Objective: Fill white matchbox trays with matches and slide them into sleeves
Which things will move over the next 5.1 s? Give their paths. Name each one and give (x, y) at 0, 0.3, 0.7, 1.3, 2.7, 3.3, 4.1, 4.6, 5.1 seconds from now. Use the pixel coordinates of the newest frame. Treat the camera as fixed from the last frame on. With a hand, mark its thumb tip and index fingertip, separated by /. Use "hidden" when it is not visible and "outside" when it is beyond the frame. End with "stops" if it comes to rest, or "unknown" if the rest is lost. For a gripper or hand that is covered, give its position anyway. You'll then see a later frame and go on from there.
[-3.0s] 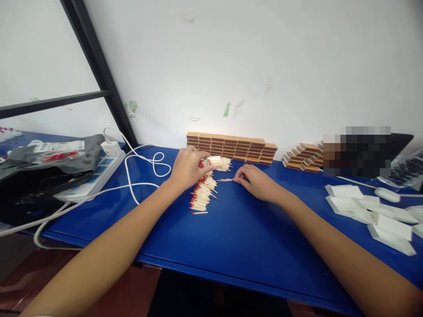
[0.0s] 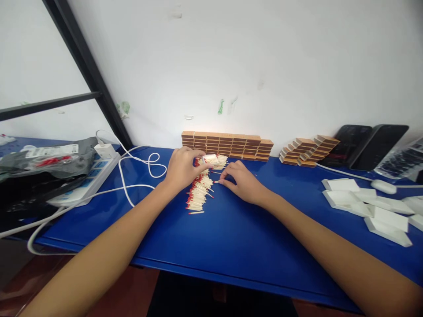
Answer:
white matchbox tray with matches: (210, 160) (212, 163) (221, 172) (209, 159) (209, 160) (213, 166) (221, 171) (214, 162) (211, 164)
red-tipped match: (218, 181) (221, 171) (221, 169) hidden hidden hidden hidden hidden hidden
red-tipped match: hidden hidden hidden (218, 173) (219, 172) (227, 169) (223, 170) hidden hidden
left hand: (212, 163)/(206, 156) (213, 170)/(208, 160) (222, 179)/(217, 167) (211, 163)/(205, 156) (211, 162)/(204, 158) (214, 171)/(209, 164) (222, 176)/(217, 169) (215, 166)/(210, 160) (213, 168)/(208, 161)
right hand: (219, 181)/(221, 183) (226, 171)/(227, 174) (225, 167)/(224, 169) (220, 174)/(220, 173) (223, 171)/(221, 172) (233, 169)/(233, 172) (231, 170)/(234, 173) (231, 169)/(226, 170) (226, 175)/(228, 179)

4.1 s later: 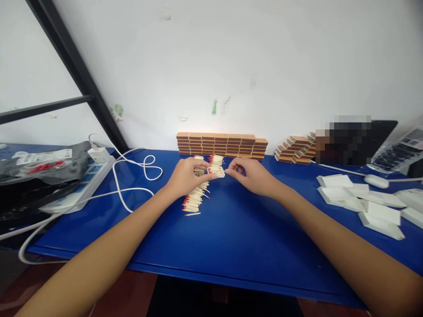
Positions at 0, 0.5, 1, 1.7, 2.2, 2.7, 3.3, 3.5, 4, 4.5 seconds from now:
white matchbox tray with matches: (216, 172) (209, 163) (206, 165) (204, 160) (203, 160) (203, 161) (212, 171) (214, 171) (203, 159) (204, 161)
red-tipped match: hidden (222, 176) (221, 175) (222, 176) (218, 174) (211, 171) (214, 168) (214, 169) hidden hidden
left hand: (218, 176)/(213, 170) (210, 167)/(205, 161) (208, 169)/(203, 162) (207, 164)/(200, 158) (206, 163)/(199, 158) (205, 165)/(199, 160) (215, 175)/(209, 167) (217, 175)/(212, 168) (206, 161)/(199, 158) (205, 165)/(199, 160)
right hand: (226, 170)/(229, 173) (226, 169)/(222, 170) (222, 176)/(224, 179) (228, 172)/(217, 176) (216, 172)/(218, 174) (213, 171)/(214, 171) (218, 167)/(219, 169) (215, 168)/(216, 169) stops

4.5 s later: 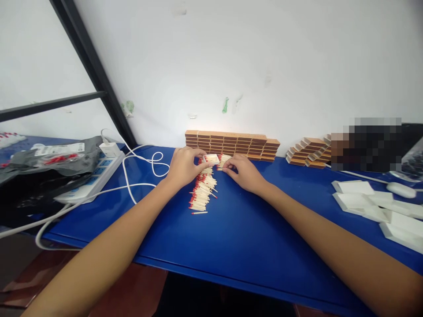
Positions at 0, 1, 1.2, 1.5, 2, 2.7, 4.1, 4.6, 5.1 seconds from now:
white matchbox tray with matches: (212, 159) (220, 167) (219, 166) (212, 158) (212, 160) (214, 165) (213, 160) (217, 165) (221, 170)
red-tipped match: hidden hidden hidden hidden hidden (225, 174) (222, 172) (226, 163) (222, 167)
left hand: (214, 163)/(208, 158) (220, 173)/(216, 164) (219, 171)/(214, 163) (213, 163)/(207, 157) (214, 164)/(207, 158) (216, 170)/(211, 161) (214, 164)/(208, 158) (217, 170)/(212, 163) (224, 174)/(218, 166)
right hand: (224, 169)/(224, 171) (224, 163)/(225, 166) (226, 162)/(224, 164) (225, 168)/(224, 168) (225, 170)/(227, 172) (230, 162)/(230, 164) (225, 172)/(227, 175) (229, 165)/(232, 168) (223, 170)/(226, 172)

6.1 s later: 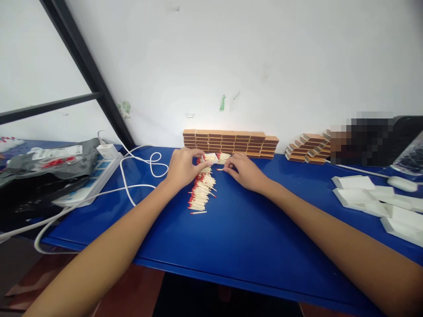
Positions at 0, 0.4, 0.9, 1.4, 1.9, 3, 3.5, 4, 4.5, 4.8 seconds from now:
white matchbox tray with matches: (211, 158) (214, 162) (216, 163) (210, 157) (209, 159) (208, 157) (209, 158) (210, 160) (217, 168) (220, 169)
red-tipped match: (222, 170) (219, 161) (217, 161) hidden hidden hidden hidden hidden hidden hidden
left hand: (214, 162)/(206, 157) (215, 168)/(208, 160) (217, 168)/(211, 161) (213, 161)/(205, 156) (212, 163)/(205, 158) (211, 160)/(204, 156) (212, 161)/(205, 156) (213, 162)/(205, 157) (219, 173)/(214, 164) (221, 174)/(217, 165)

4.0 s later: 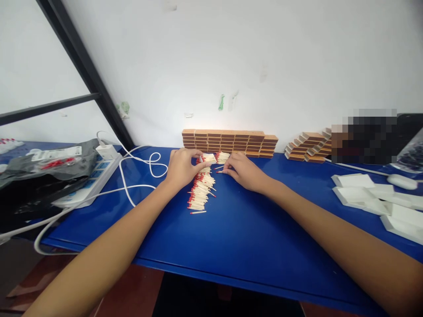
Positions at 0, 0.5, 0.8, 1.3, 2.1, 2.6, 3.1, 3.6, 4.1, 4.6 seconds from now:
white matchbox tray with matches: (209, 159) (217, 167) (219, 168) (216, 165) (214, 160) stops
red-tipped match: (221, 172) (219, 163) (218, 165) hidden hidden hidden hidden hidden hidden hidden
left hand: (213, 162)/(204, 157) (218, 172)/(213, 164) (221, 174)/(216, 165) (218, 172)/(213, 163) (215, 166)/(209, 159) stops
right hand: (223, 170)/(226, 172) (223, 162)/(224, 165) (221, 164)/(221, 166) (226, 158)/(225, 162) (226, 162)/(226, 163) (225, 166)/(228, 169) (227, 165)/(229, 166) (227, 166)/(227, 168) (227, 167)/(227, 169) (228, 163)/(229, 167)

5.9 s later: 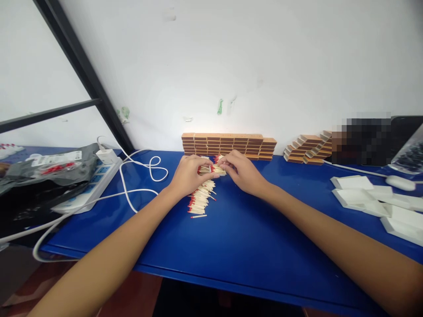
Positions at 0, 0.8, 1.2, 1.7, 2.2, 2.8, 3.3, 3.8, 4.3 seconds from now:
white matchbox tray with matches: (218, 170) (224, 172) (241, 197) (241, 199) (239, 201) stops
left hand: (220, 174)/(214, 167) (226, 180)/(220, 170) (240, 210)/(236, 192) (234, 199)/(236, 190) (232, 197)/(235, 193) (235, 212)/(237, 196) (234, 197)/(237, 196) (238, 201)/(239, 198) (235, 197)/(232, 199)
right hand: (222, 165)/(218, 167) (225, 164)/(226, 166) (247, 182)/(248, 185) (246, 201)/(243, 197) (243, 197)/(243, 199) (240, 200)/(240, 198) stops

